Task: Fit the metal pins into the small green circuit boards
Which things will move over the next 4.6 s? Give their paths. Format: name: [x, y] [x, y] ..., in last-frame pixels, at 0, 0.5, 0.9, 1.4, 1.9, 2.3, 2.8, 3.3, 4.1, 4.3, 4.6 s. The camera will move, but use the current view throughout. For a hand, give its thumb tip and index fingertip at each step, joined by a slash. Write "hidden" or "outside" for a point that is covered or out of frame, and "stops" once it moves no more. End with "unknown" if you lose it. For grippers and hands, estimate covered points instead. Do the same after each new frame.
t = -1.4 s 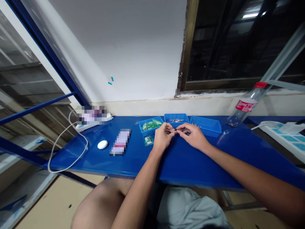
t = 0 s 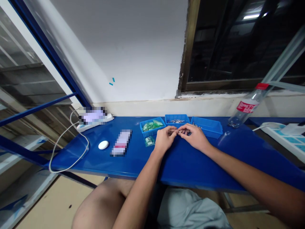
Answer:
left hand: [178, 132]/[178, 130] [176, 135]/[178, 122] [177, 137]/[180, 124] [178, 130]/[176, 122] [177, 131]/[178, 130] [176, 136]/[178, 132] [173, 137]/[178, 135] [175, 132]/[177, 126] [178, 132]/[180, 131] [177, 135]/[180, 133] [175, 135]/[178, 130]
right hand: [179, 133]/[178, 132] [179, 133]/[178, 133] [182, 135]/[182, 136] [181, 131]/[180, 133] [179, 129]/[179, 131] [181, 123]/[181, 130] [180, 128]/[183, 135] [179, 133]/[177, 130] stops

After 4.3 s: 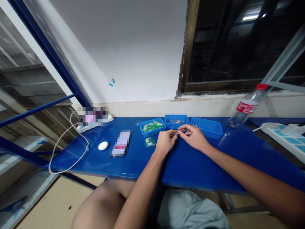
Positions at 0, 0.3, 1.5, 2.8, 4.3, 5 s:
left hand: [177, 136]/[180, 133] [175, 135]/[177, 130] [175, 136]/[178, 129] [179, 134]/[181, 127] [182, 141]/[185, 139] [180, 134]/[182, 128]
right hand: [179, 132]/[178, 132] [178, 134]/[178, 131] [179, 135]/[177, 132] [185, 129]/[181, 127] [189, 125]/[187, 126] [184, 130]/[185, 128]

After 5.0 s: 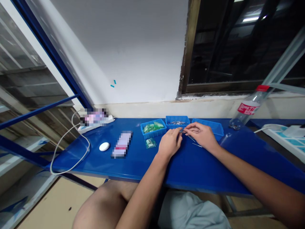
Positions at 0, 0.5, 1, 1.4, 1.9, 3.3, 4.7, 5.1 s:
left hand: [181, 135]/[183, 129] [180, 133]/[182, 129] [179, 136]/[177, 132] [181, 137]/[180, 133] [180, 132]/[179, 127] [179, 132]/[178, 130] [178, 130]/[179, 124] [178, 135]/[175, 119]
right hand: [185, 131]/[186, 129] [182, 133]/[182, 132] [182, 133]/[181, 130] [182, 133]/[181, 129] [182, 134]/[179, 127] [183, 132]/[181, 134] stops

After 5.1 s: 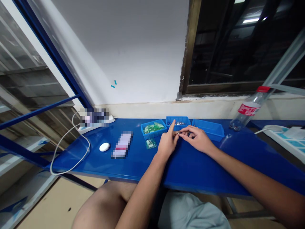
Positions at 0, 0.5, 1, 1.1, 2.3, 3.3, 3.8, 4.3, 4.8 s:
left hand: [178, 136]/[175, 120] [180, 138]/[181, 125] [178, 132]/[179, 125] [179, 132]/[180, 125] [183, 141]/[185, 138] [179, 138]/[181, 135] stops
right hand: [181, 134]/[180, 133] [181, 136]/[180, 136] [182, 133]/[180, 136] [182, 134]/[179, 137] [189, 125]/[187, 127] [184, 136]/[179, 134] stops

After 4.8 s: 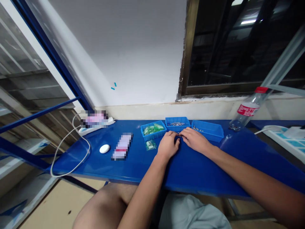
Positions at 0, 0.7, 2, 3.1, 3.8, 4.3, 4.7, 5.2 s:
left hand: [179, 139]/[180, 136] [178, 137]/[180, 132] [177, 136]/[178, 135] [180, 139]/[178, 125] [181, 139]/[181, 125] [180, 133]/[181, 131] [177, 131]/[179, 130] [176, 132]/[179, 129]

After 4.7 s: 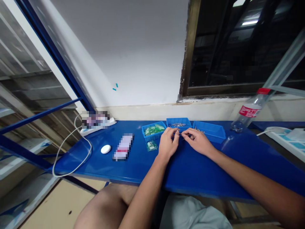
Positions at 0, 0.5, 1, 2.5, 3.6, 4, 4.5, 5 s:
left hand: [179, 132]/[181, 131] [178, 133]/[180, 130] [179, 134]/[181, 130] [182, 134]/[184, 135] [179, 142]/[185, 143] [178, 141]/[181, 139] [178, 137]/[181, 136] [182, 136]/[183, 136]

